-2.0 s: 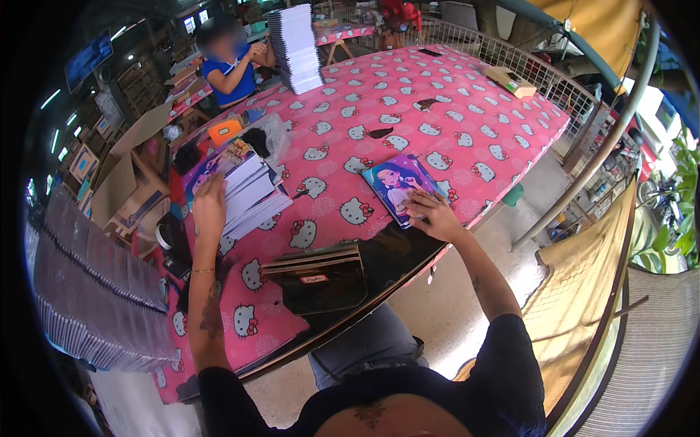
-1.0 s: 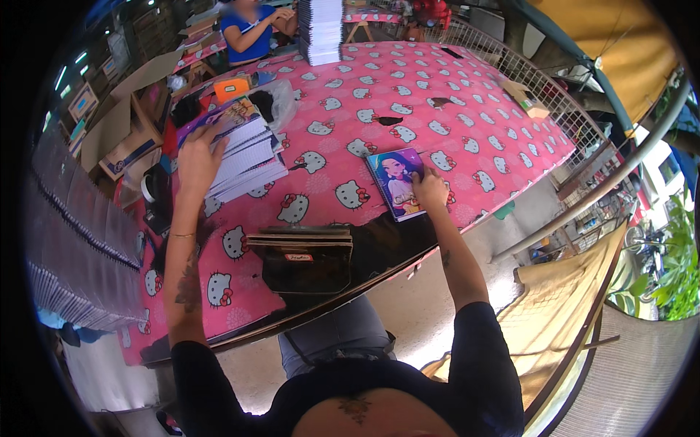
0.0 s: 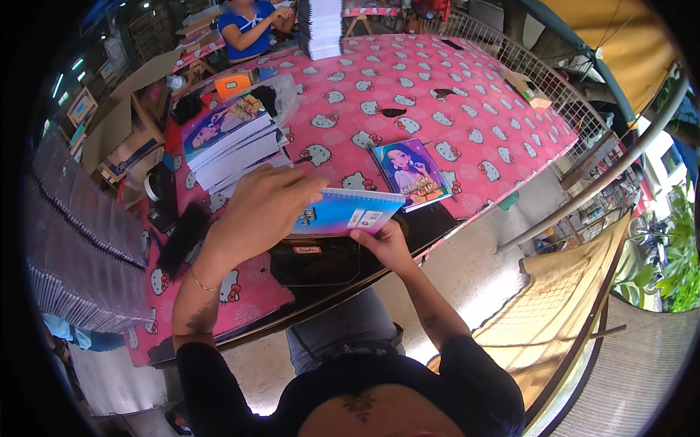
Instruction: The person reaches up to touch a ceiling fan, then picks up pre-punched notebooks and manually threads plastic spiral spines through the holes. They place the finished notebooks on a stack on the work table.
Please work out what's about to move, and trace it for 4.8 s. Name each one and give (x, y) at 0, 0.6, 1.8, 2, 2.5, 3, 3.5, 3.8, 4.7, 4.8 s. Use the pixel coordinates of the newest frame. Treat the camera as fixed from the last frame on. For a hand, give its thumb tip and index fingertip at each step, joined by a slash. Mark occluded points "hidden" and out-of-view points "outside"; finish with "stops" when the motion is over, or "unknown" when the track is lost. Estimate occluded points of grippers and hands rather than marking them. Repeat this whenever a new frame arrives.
purple notebook with blue back: (334, 212) (305, 230) (310, 226) (318, 225) (319, 225) (313, 227) (312, 228) (311, 228) (318, 230) (322, 232)
glossy black wallet: (312, 259) (312, 259) (312, 264) (320, 262) (319, 262) (315, 259) (313, 261) (317, 261) (328, 266) (332, 268)
black plastic spiral coil: hidden hidden hidden (202, 233) (231, 256) (229, 246) (233, 238) (241, 234) (268, 228) (272, 229)
left hand: (308, 204)/(317, 189) (212, 236)/(201, 223) (208, 233)/(201, 222) (210, 227)/(206, 221) (252, 240)/(247, 231) (255, 235)/(253, 227) (262, 227)/(252, 223) (285, 248)/(255, 219) (307, 254)/(284, 219) (302, 245)/(277, 212)
right hand: (352, 235)/(351, 224) (364, 189)/(368, 166) (264, 234)/(262, 219) (275, 231)/(273, 223) (274, 228)/(273, 225) (277, 235)/(272, 228) (286, 231)/(281, 226) (285, 233)/(280, 226) (314, 236)/(302, 220) (317, 234)/(305, 221)

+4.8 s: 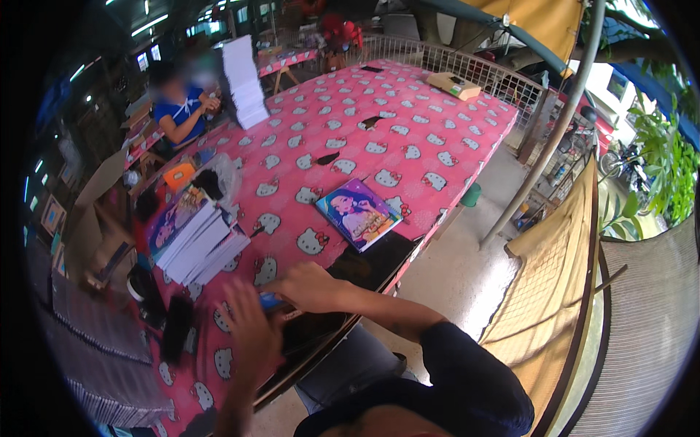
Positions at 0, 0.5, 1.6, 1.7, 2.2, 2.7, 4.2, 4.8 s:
purple notebook with blue back: (290, 294) (287, 294) (274, 300) (273, 301) (268, 300) (265, 301) (352, 193) (347, 215)
glossy black wallet: (306, 324) (305, 326) (294, 327) (297, 328) (298, 328) (284, 321) stops
black plastic spiral coil: (245, 304) (252, 301) (258, 300) (258, 300) (259, 296) (263, 295) (337, 201) (325, 228)
left hand: (276, 311)/(244, 287) (292, 309)/(262, 279) (304, 310)/(275, 280) (312, 316)/(288, 283) (321, 309)/(296, 275) (302, 289)/(296, 278) (184, 243)/(176, 223) (187, 242)/(182, 224)
right hand: (283, 297)/(270, 289) (282, 295)/(264, 274) (302, 294)/(299, 284) (304, 294)/(299, 286) (304, 295)/(302, 290) (318, 284)/(308, 275) (372, 190)/(374, 177) (316, 285)/(307, 272)

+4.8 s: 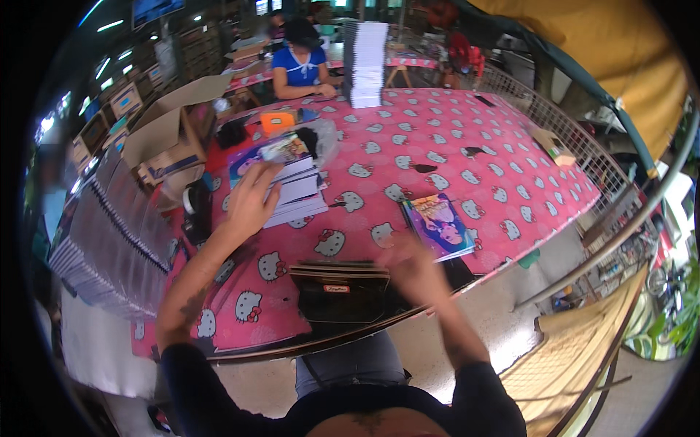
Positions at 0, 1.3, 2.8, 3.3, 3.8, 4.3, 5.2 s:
purple notebook with blue back: (270, 155) (270, 155) (365, 254) (352, 270) (350, 271) (359, 270) (359, 269)
glossy black wallet: (339, 292) (339, 292) (339, 292) (350, 297) (348, 298) (350, 298) (355, 299)
black plastic spiral coil: hidden hidden hidden hidden (231, 264) (276, 278) (291, 264)
left hand: (276, 183)/(279, 165) (272, 229)/(272, 214) (347, 257)/(360, 239) (260, 268)/(255, 253) (248, 252)/(245, 242) (297, 276)/(297, 265) (317, 279)/(303, 244)
right hand: (383, 275)/(381, 261) (417, 243)/(429, 227) (388, 276)/(391, 258) (378, 277)/(388, 255) (392, 266)/(407, 241) (319, 266)/(321, 263) (333, 269)/(334, 265)

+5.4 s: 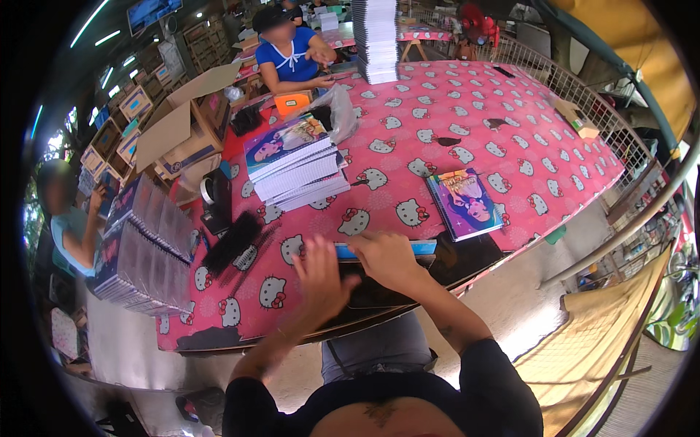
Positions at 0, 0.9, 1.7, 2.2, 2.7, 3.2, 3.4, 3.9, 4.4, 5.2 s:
purple notebook with blue back: (381, 249) (380, 254) (372, 254) (360, 255) (357, 252) (357, 251) (357, 250) (359, 251) (403, 237) (465, 202)
black plastic spiral coil: (325, 246) (347, 248) (353, 246) (351, 248) (358, 245) (358, 245) (360, 244) (358, 244) (403, 214) (441, 207)
left hand: (358, 272)/(329, 240) (369, 273)/(359, 233) (382, 278)/(379, 238) (391, 272)/(382, 229) (402, 274)/(396, 234) (394, 253)/(391, 238) (395, 247)/(388, 245) (397, 252)/(388, 251) (378, 225)/(388, 206) (284, 167)/(282, 154)
right hand: (355, 251)/(355, 245) (385, 255)/(376, 241) (399, 257)/(410, 233) (400, 263)/(393, 251) (398, 261)/(395, 250) (410, 257)/(408, 242) (415, 248)/(409, 239) (410, 249)/(413, 245) (444, 238)/(438, 215) (461, 236)/(458, 221)

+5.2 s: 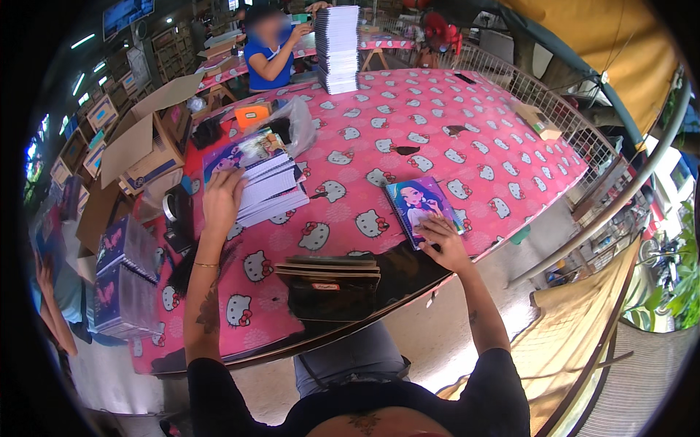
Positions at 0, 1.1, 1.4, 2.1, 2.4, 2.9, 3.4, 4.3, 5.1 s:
purple notebook with blue back: (244, 154) (368, 250) (368, 249) (326, 262) (338, 262) (341, 258) (341, 256) (342, 259) (338, 262)
glossy black wallet: (328, 290) (328, 290) (328, 290) (324, 293) (334, 292) (334, 294) (333, 292) (332, 297) (335, 308)
black plastic spiral coil: hidden hidden hidden hidden hidden (227, 264) (256, 274) (270, 268) (291, 269)
left hand: (243, 182)/(241, 169) (341, 244)/(350, 231) (337, 246)/(345, 231) (261, 266)/(244, 250) (266, 270)/(265, 253) (244, 251)/(240, 244) (281, 269)/(277, 258) (299, 267)/(290, 251) (332, 288)/(313, 251)
right hand: (422, 244)/(418, 229) (389, 266)/(394, 251) (385, 267)/(390, 252) (358, 275)/(368, 243) (361, 271)/(374, 244) (298, 271)/(295, 255) (295, 261)/(296, 256) (311, 258)/(310, 254) (349, 263)/(340, 253)

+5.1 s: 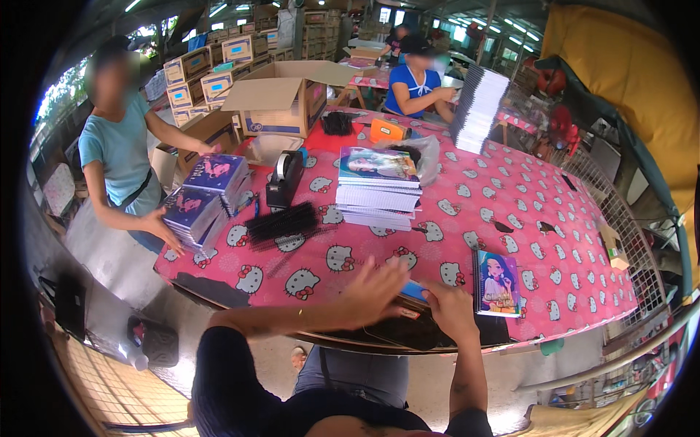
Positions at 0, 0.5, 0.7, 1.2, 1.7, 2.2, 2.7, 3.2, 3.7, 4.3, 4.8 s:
purple notebook with blue back: (416, 291) (413, 294) (415, 293) (417, 295) (409, 286) (415, 282) (423, 284) (488, 258) (498, 282) (499, 282) (511, 275)
purple notebook with blue back: (378, 165) (378, 165) (378, 165) (378, 165) (378, 165) (378, 165) (378, 165) (378, 165) (378, 165) (380, 164) (442, 285)
glossy black wallet: (406, 323) (403, 323) (401, 323) (402, 321) (404, 317) (404, 314) (405, 309) stops
black plastic spiral coil: (377, 275) (382, 280) (389, 280) (401, 281) (402, 275) (418, 274) (422, 280) (448, 246) (476, 280) (479, 279) (491, 261)
left hand: (400, 309)/(405, 271) (411, 304)/(418, 267) (412, 313)/(422, 277) (419, 308)/(429, 272) (417, 319)/(432, 282) (429, 318)/(440, 281) (432, 300)/(430, 294) (435, 300)/(443, 279) (387, 196)/(391, 188) (370, 182)/(374, 175) (439, 265)/(449, 257)
right hand: (427, 295)/(424, 284) (427, 295)/(426, 279) (428, 301)/(430, 277) (438, 308)/(450, 292) (433, 308)/(434, 298) (429, 311)/(430, 301) (448, 306)/(445, 302) (431, 326)/(466, 299) (515, 287)/(522, 281) (510, 283)/(522, 273) (449, 308)/(456, 297)

